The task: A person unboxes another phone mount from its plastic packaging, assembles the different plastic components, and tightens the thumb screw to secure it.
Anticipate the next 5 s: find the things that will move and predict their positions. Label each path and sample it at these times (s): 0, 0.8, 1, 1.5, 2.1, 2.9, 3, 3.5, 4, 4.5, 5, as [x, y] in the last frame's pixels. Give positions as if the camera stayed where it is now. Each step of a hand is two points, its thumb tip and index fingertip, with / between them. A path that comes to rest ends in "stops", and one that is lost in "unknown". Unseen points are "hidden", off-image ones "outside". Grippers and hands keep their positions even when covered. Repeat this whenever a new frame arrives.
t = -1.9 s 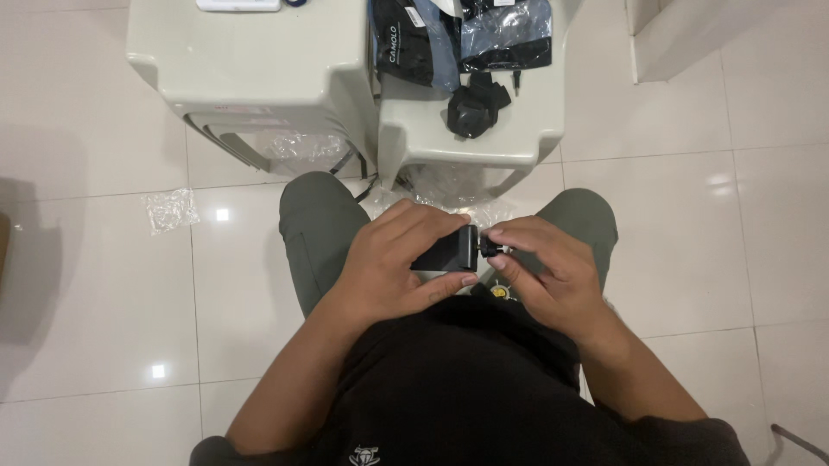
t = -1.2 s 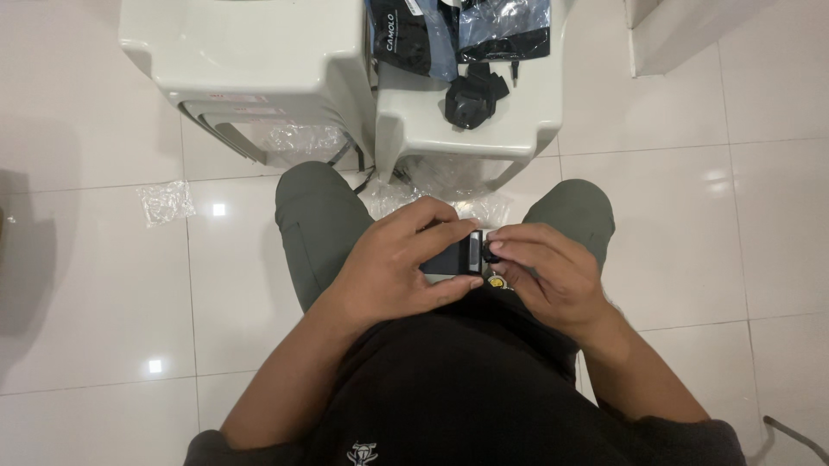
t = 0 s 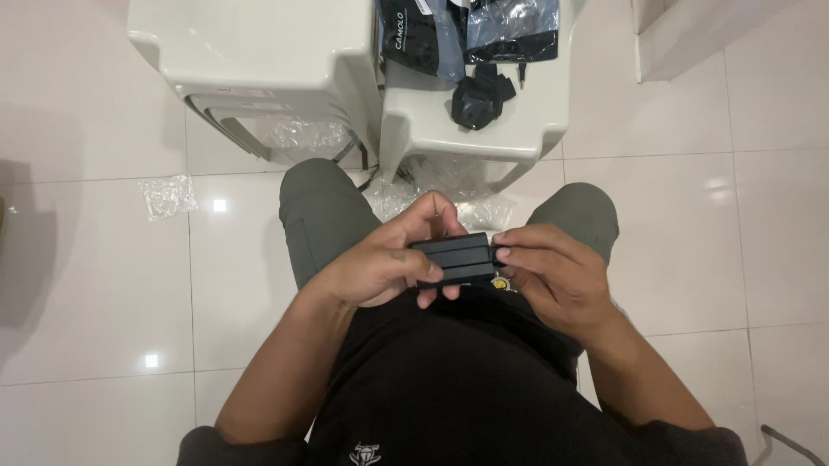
black phone clamp: [452, 259] [452, 243] [450, 241] [448, 224] [456, 223] [452, 217] [452, 217] [447, 222] [448, 226] [451, 222] [445, 230]
left hand: [440, 270]/[454, 232] [467, 284]/[452, 201] [466, 280]/[451, 211] [467, 243]/[443, 196] [471, 231]/[457, 204] [477, 227]/[433, 180] [477, 228]/[435, 179] [469, 221]/[427, 193] [467, 232]/[421, 188] [465, 241]/[422, 163] [466, 238]/[452, 205]
right hand: [501, 263]/[498, 255] [501, 259]/[507, 248] [499, 258]/[506, 248] [493, 252]/[501, 231] [498, 243]/[503, 222] [492, 253]/[497, 233] [494, 251]/[496, 234] [483, 251]/[490, 244] [484, 259]/[498, 244] [483, 251]/[495, 237] [487, 248]/[490, 244]

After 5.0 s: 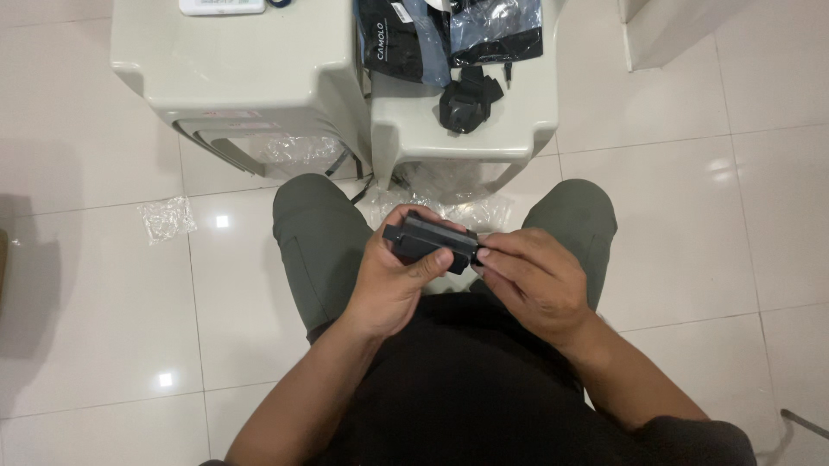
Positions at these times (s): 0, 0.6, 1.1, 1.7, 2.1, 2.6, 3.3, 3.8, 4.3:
left hand: [454, 249]/[439, 216] [438, 241]/[439, 230] [442, 244]/[439, 231] [439, 240]/[440, 224] [441, 236]/[441, 223] [435, 238]/[436, 227] [435, 234]/[437, 222] [429, 231]/[430, 221] [435, 234]/[436, 224]
right hand: [476, 258]/[478, 254] [486, 248]/[485, 244] [485, 251]/[490, 243] [488, 250]/[489, 237] [485, 250]/[486, 241] [476, 257]/[481, 246] [466, 274]/[477, 234] [471, 259]/[483, 228] [475, 255]/[481, 236]

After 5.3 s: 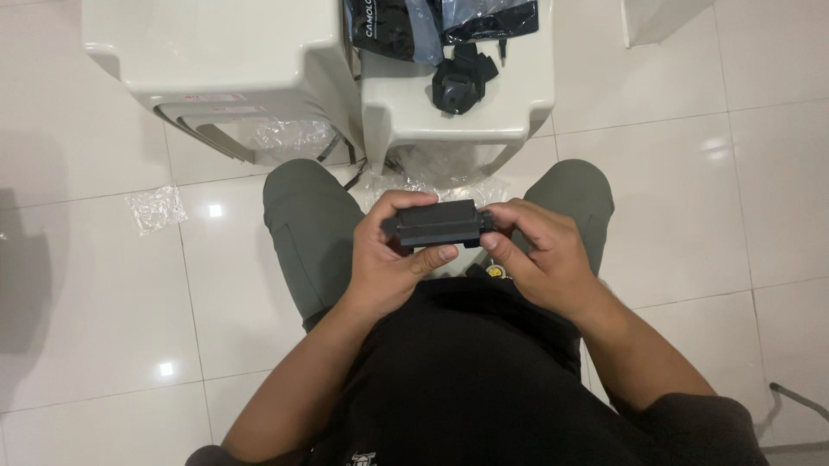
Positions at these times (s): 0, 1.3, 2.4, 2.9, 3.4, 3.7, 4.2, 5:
black phone clamp: [437, 224] [434, 223] [430, 228] [431, 228] [426, 219] [406, 220] [411, 234] [423, 251]
small black mount adapter: [487, 223] [481, 231] [481, 246] [489, 235] [480, 189] [452, 207] [452, 222] [473, 247]
left hand: [446, 249]/[423, 198] [410, 235]/[444, 187] [460, 231]/[448, 200] [459, 239]/[442, 183] [443, 245]/[443, 197] [441, 228]/[436, 188] [448, 243]/[439, 203] [461, 282]/[438, 199]
right hand: [481, 235]/[478, 218] [478, 237]/[483, 215] [469, 251]/[476, 223] [481, 240]/[478, 219] [482, 211]/[476, 187] [456, 223]/[453, 207] [447, 242]/[452, 222] [458, 265]/[461, 243]

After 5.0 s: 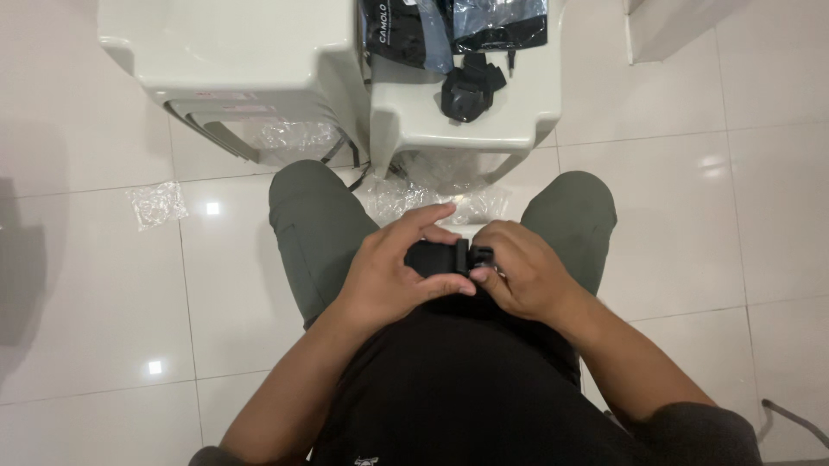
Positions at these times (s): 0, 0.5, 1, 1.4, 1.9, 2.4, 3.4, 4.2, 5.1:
black phone clamp: [435, 258] [431, 237] [453, 174] [492, 139] [537, 150] [640, 111] [607, 184] [577, 205] [525, 186]
small black mount adapter: [482, 256] [472, 237] [481, 161] [490, 109] [514, 130] [596, 81] [520, 199] [497, 218] [472, 199]
black strap mount: [470, 91] [470, 91] [470, 91] [470, 91] [481, 90] [528, 17] [447, 210] [431, 224] [424, 209]
left hand: [472, 290]/[453, 208] [465, 267]/[445, 189] [470, 175]/[455, 141] [491, 109]/[481, 115] [463, 125]/[485, 103] outside/[518, 1] [476, 259]/[467, 167] [483, 263]/[470, 204] [444, 187]/[452, 187]
right hand: [467, 273]/[470, 251] [465, 243]/[468, 261] [490, 181]/[490, 173] [471, 180]/[494, 124] [515, 146]/[535, 135] [602, 112]/[630, 77] [558, 181]/[554, 151] [523, 198]/[525, 170] [481, 175]/[476, 166]

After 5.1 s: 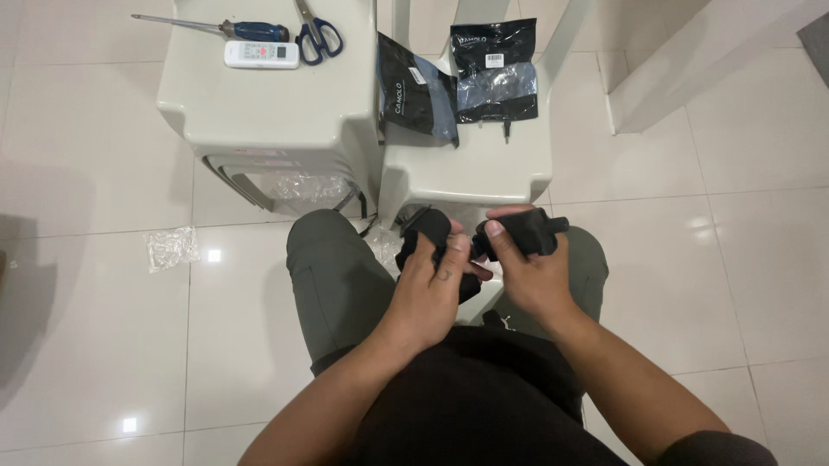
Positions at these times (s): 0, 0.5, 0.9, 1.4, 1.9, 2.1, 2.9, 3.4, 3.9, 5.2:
black phone clamp: [526, 234] [503, 215] [503, 222] [525, 237] [520, 239] [520, 240] [522, 230] [520, 232] [508, 229] [464, 145]
small black mount adapter: [479, 245] [475, 249] [480, 259] [483, 274] [486, 278] [484, 279] [482, 263] [479, 260] [471, 255] [449, 166]
black strap mount: [438, 252] [445, 274] [446, 286] [452, 284] [459, 304] [459, 306] [453, 288] [432, 258] [434, 263] [431, 167]
left hand: [458, 233]/[462, 234] [422, 217]/[467, 245] [417, 220]/[464, 259] [455, 235]/[484, 271] [453, 251]/[472, 273] [453, 247]/[469, 274] [439, 227]/[481, 255] [443, 272]/[413, 234] [449, 271]/[431, 205] [428, 167]/[441, 168]
right hand: [487, 224]/[483, 216] [499, 234]/[490, 184] [493, 246]/[491, 207] [499, 249]/[514, 196] [505, 248]/[509, 215] [506, 250]/[510, 218] [499, 233]/[508, 203] [493, 236]/[514, 207] [483, 234]/[497, 205] [506, 141]/[511, 129]

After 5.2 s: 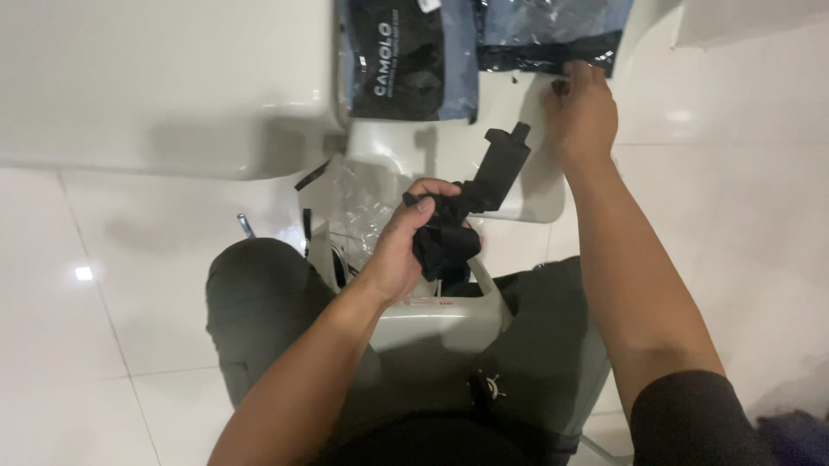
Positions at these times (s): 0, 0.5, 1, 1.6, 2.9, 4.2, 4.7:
black phone clamp: [500, 167] [495, 202] [531, 465] outside outside outside outside
small black mount adapter: [468, 202] [467, 247] outside outside outside outside outside
black strap mount: [443, 238] [447, 291] outside outside outside outside outside
black thumb screw: [560, 88] [551, 321] outside outside outside outside outside
left hand: [432, 204]/[453, 196] [412, 248]/[451, 230] outside/[468, 451] outside outside outside outside
right hand: [551, 94]/[564, 72] [554, 305]/[561, 287] outside outside outside outside outside

